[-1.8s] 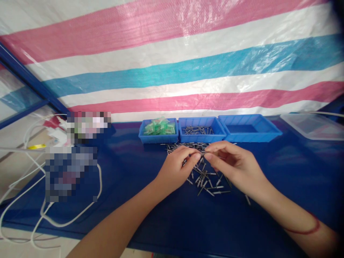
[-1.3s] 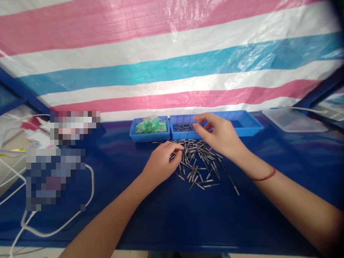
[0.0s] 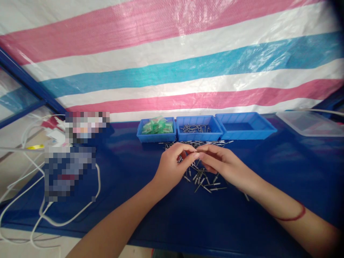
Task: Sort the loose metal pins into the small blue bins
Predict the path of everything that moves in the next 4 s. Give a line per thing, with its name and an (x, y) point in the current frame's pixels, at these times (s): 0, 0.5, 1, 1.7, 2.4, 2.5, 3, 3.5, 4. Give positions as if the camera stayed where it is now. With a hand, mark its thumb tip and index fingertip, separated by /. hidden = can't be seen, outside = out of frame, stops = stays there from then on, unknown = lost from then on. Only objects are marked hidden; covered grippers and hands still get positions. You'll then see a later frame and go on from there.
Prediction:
silver metal pin: (197, 152) (198, 152) (201, 127) hidden hidden hidden hidden hidden hidden
silver metal pin: hidden hidden hidden hidden hidden hidden (202, 158) (197, 152) (197, 151)
left hand: (197, 155)/(196, 154) (196, 154)/(196, 153) (193, 154)/(195, 145) (191, 157)/(194, 156) (193, 161)/(195, 160) (193, 161)/(195, 161) (194, 161)/(195, 157) (197, 155)/(197, 153) (194, 153)/(196, 150)
right hand: (198, 155)/(194, 158) (202, 157)/(201, 153) (201, 128)/(204, 127) (208, 171)/(204, 175) (208, 165)/(207, 169) (208, 165)/(208, 168) (206, 158)/(206, 160) (199, 157)/(199, 156) (199, 156)/(198, 152)

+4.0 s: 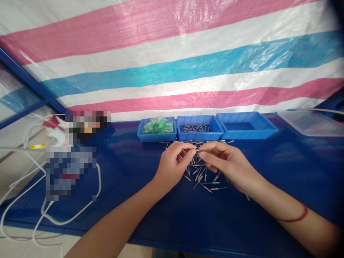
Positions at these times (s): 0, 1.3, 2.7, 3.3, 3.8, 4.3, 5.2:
left hand: (194, 153)/(197, 150) (194, 159)/(198, 160) (219, 165)/(213, 162) (215, 161)/(211, 158) (210, 156)/(206, 156) (218, 161)/(214, 157) (214, 157)/(212, 155)
right hand: (200, 156)/(199, 152) (213, 144)/(213, 148) (221, 142)/(219, 147) (219, 144)/(216, 149) stops

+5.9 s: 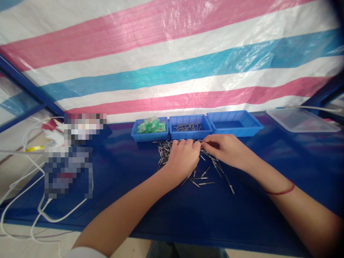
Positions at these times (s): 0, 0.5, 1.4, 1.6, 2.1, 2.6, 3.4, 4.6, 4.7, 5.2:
silver metal pin: hidden (193, 145) (188, 149) (188, 147) (188, 122) hidden hidden hidden hidden hidden
silver metal pin: hidden hidden hidden hidden hidden hidden hidden (187, 145) (187, 145) (193, 134)
left hand: (196, 152)/(196, 150) (191, 149)/(194, 146) (191, 154)/(189, 153) (187, 150)/(186, 150) (177, 147)/(178, 143) (172, 145)/(176, 145) (198, 153)/(194, 153) (185, 149)/(185, 146) (185, 148)/(186, 145) (180, 147)/(184, 140)
right hand: (203, 144)/(202, 149) (194, 149)/(190, 149) (191, 149)/(189, 150) (190, 150)/(188, 153) (191, 120)/(193, 122) (203, 135)/(201, 137) (205, 137)/(202, 141) (189, 147)/(186, 152) (188, 148)/(187, 149) (193, 137)/(195, 137)

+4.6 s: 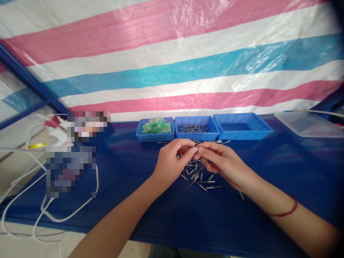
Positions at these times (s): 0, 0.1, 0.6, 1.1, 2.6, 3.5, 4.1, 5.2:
silver metal pin: (196, 146) (196, 146) (202, 136) hidden hidden hidden hidden hidden
silver metal pin: hidden hidden hidden hidden hidden hidden (202, 147) (198, 129)
left hand: (194, 150)/(194, 147) (194, 150)/(194, 147) (189, 149)/(192, 141) (183, 149)/(187, 148) (210, 158)/(207, 155) (207, 155)/(207, 156) (199, 152)/(201, 150) (189, 144)/(187, 138)
right hand: (198, 149)/(195, 154) (198, 150)/(196, 150) (202, 138)/(204, 138) (205, 131)/(202, 127) (214, 141)/(210, 144) (210, 144)/(207, 146) (203, 145)/(202, 151) (201, 131)/(200, 135)

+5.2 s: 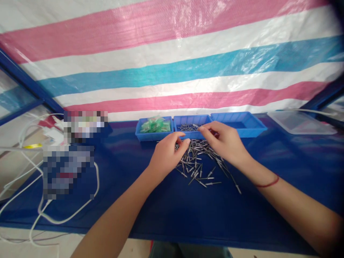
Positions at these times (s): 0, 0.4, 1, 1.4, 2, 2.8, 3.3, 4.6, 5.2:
silver metal pin: hidden hidden hidden hidden (195, 144) (197, 145) (199, 124) hidden hidden
left hand: (189, 142)/(186, 137) (182, 149)/(184, 149) (193, 152)/(190, 151) (193, 153)/(190, 152) (194, 146)/(193, 148) (199, 150)/(199, 151) (191, 145)/(190, 141) (194, 154)/(191, 154) (191, 149)/(187, 149)
right hand: (200, 129)/(199, 133) (201, 127)/(200, 129) (208, 139)/(204, 139) (205, 142)/(201, 142) (200, 146)/(197, 146) (200, 147)/(197, 145) (202, 127)/(200, 131) (201, 146)/(197, 148) (198, 149)/(193, 148)

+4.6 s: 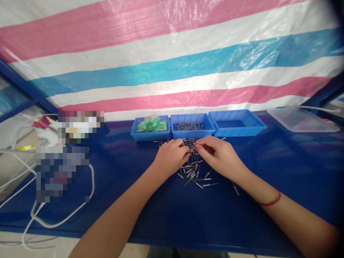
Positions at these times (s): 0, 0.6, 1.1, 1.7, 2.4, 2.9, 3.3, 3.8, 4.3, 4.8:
silver metal pin: hidden (189, 144) (191, 145) (193, 145) (197, 123) hidden hidden hidden hidden hidden
left hand: (190, 155)/(188, 154) (187, 149)/(183, 149) (191, 147)/(189, 148) (190, 145)/(190, 144) (179, 140)/(181, 138) (183, 153)/(181, 153) (182, 153)/(187, 151) (188, 154)/(189, 153) (188, 151)/(186, 151) (188, 148)/(185, 149)
right hand: (197, 147)/(194, 148) (195, 150)/(190, 148) (192, 151)/(187, 150) (193, 150)/(193, 148) (194, 126)/(194, 125) (197, 139)/(194, 133) (199, 143)/(194, 142) (197, 147)/(192, 148) (196, 152)/(192, 153) (192, 151)/(189, 151)

